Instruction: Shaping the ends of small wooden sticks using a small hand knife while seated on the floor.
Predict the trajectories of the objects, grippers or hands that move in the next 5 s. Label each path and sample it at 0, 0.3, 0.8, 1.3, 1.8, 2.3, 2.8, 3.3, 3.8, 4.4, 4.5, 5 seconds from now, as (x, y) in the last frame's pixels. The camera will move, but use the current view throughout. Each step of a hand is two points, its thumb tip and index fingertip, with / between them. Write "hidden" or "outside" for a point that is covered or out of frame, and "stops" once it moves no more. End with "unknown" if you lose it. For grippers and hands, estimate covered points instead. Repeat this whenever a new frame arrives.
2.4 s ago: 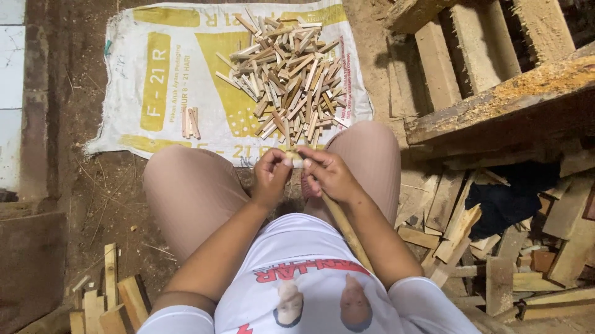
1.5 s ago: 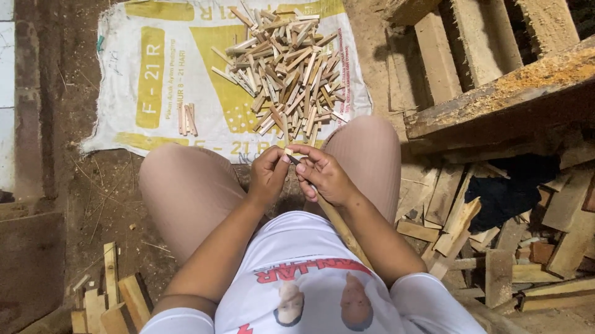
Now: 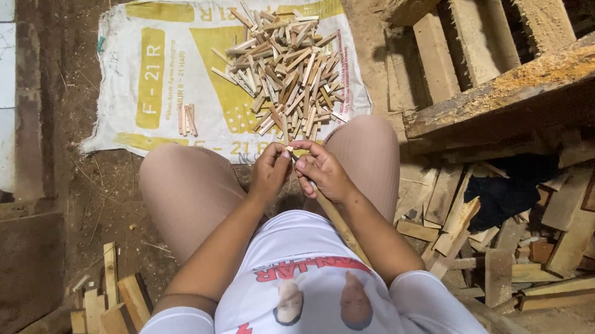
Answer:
small knife with long wooden handle: (329, 210) (329, 210) (330, 210) (330, 209) (332, 208) (330, 211) (328, 208) (349, 182) (289, 172) (241, 164) (238, 163) (262, 164)
small pale wooden stick: (286, 154) (286, 155) (284, 158) (283, 157) (285, 153) (283, 156) (281, 156) (266, 161) (249, 143) (218, 145) (214, 144) (200, 135)
left hand: (286, 152)/(291, 158) (287, 155)/(291, 161) (285, 156)/(288, 160) (282, 154)/(287, 159) (285, 153)/(295, 160) (286, 154)/(289, 166) (281, 153)/(285, 159) (266, 158)/(262, 141) (250, 154)/(246, 147) (219, 154)/(217, 153) (216, 153)/(214, 152) (212, 153)/(201, 147)
right hand: (299, 161)/(294, 144) (298, 163)/(291, 147) (301, 164)/(293, 150) (299, 162)/(292, 147) (306, 157)/(299, 139) (299, 164)/(292, 148) (300, 163)/(292, 146) (332, 106)/(322, 113) (248, 134)/(255, 136) (221, 133)/(224, 132) (217, 135)/(218, 134) (240, 136)/(247, 130)

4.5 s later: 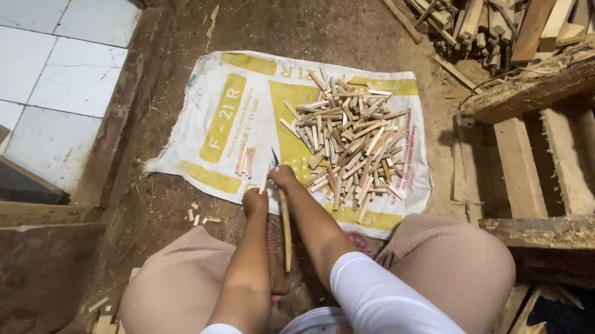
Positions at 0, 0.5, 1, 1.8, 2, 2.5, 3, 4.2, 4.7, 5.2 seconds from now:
small knife with long wooden handle: (284, 208) (308, 215) (325, 167) (323, 158) (320, 142) (425, 314) outside outside (395, 328) outside
small pale wooden stick: (264, 183) (253, 172) (246, 171) stops
small reddish-tan wooden stick: hidden hidden hidden (311, 175) (311, 153) (326, 222) (347, 264) (357, 264) (357, 258) (355, 260)
left hand: (264, 192)/(261, 190) (260, 191)/(250, 183) (288, 206)/(283, 201) (302, 190)/(300, 182) (315, 163)/(309, 147) (330, 217)/(328, 199) (353, 277)/(350, 264) (357, 271)/(362, 258) stops
right hand: (270, 176)/(271, 175) (293, 183)/(300, 178) (333, 166)/(333, 172) (313, 170)/(319, 168) (314, 155)/(318, 151) (400, 220)/(371, 211) (368, 283)/(361, 255) (365, 279)/(361, 255) (371, 262)/(362, 246) (365, 275)/(361, 251)

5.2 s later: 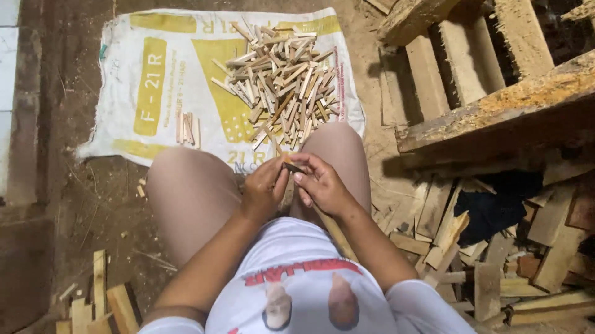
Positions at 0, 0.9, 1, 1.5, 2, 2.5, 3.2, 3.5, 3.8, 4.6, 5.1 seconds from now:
left hand: (287, 169)/(288, 156) (284, 168)/(283, 167) (284, 168)/(284, 169) (284, 168)/(283, 167) (284, 169)/(282, 167) (286, 170)/(287, 171) (282, 164)/(291, 169) (283, 166)/(292, 168) (283, 165)/(290, 172) stops
right hand: (297, 176)/(291, 156) (296, 177)/(289, 161) (298, 177)/(290, 163) (297, 178)/(290, 162) (301, 174)/(293, 158) (305, 167)/(296, 154) (294, 175)/(287, 158) stops

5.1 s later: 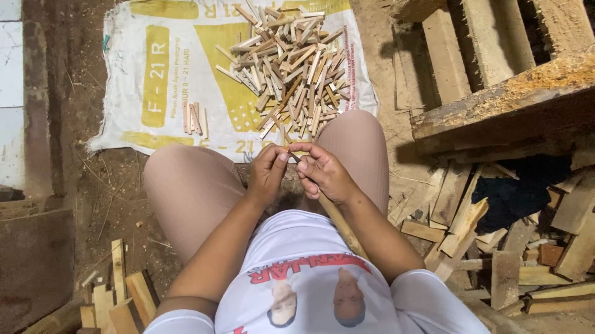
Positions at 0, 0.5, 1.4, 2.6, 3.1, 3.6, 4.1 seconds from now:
small knife with long wooden handle: (331, 210) (331, 210) (341, 203) (332, 208) (336, 207) (334, 208) (345, 202)
small reddish-tan wooden stick: (284, 153) (283, 155) (288, 149) (289, 154) (290, 155) (289, 154) (295, 160)
left hand: (284, 153)/(290, 161) (284, 154)/(290, 163) (271, 141)/(270, 135) (289, 162)/(292, 147) (293, 162)/(292, 152) (293, 161)/(292, 150) (297, 163)/(299, 154)
right hand: (300, 164)/(293, 146) (299, 163)/(292, 149) (310, 157)/(309, 138) (298, 162)/(296, 146) (303, 159)/(294, 146) (301, 160)/(295, 143) (320, 149)/(313, 135)

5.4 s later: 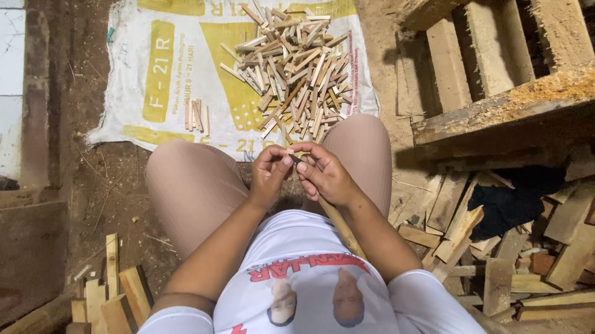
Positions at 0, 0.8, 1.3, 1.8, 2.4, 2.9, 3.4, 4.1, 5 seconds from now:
small knife with long wooden handle: (331, 212) (330, 210) (339, 208) (337, 210) (363, 204) (332, 211) (332, 213) (337, 206) (330, 211)
right hand: (301, 164)/(293, 148) (298, 163)/(291, 142) (310, 157)/(301, 145) (306, 162)/(297, 148) (344, 138)/(336, 125) (304, 165)/(297, 146) (303, 165)/(295, 151) (312, 155)/(305, 142) (300, 163)/(293, 146)

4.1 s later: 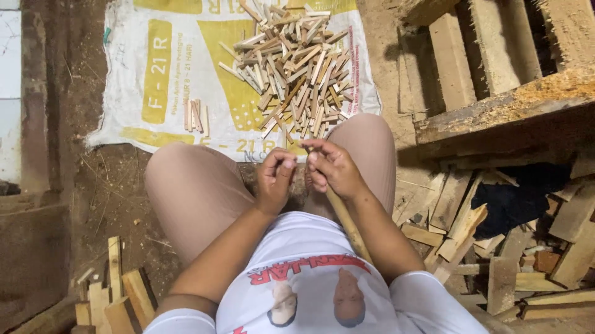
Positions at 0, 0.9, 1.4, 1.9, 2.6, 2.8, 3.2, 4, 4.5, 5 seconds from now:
small knife with long wooden handle: (338, 207) (331, 212) (346, 206) (331, 212) (331, 214) (331, 213) (337, 207) (356, 182) (301, 161) (255, 159)
small reddish-tan wooden stick: (293, 161) (289, 157) (292, 175) (287, 157) (289, 160) (288, 159) (285, 168) (272, 164) (261, 128) (235, 137)
left hand: (288, 159)/(294, 160) (287, 155)/(293, 159) (284, 149)/(299, 151) (290, 155)/(298, 163) (288, 157)/(297, 165) (287, 157)/(294, 170) (279, 152)/(293, 155) (269, 151)/(278, 141) (260, 134)/(255, 129) (236, 147)/(234, 146)
right hand: (313, 156)/(306, 143) (301, 164)/(294, 147) (317, 150)/(309, 135) (302, 166)/(295, 149) (302, 168)/(295, 151) (302, 167)/(294, 152) (313, 158)/(305, 142) (341, 108)/(335, 110) (262, 120)/(267, 124) (235, 132)/(241, 132)

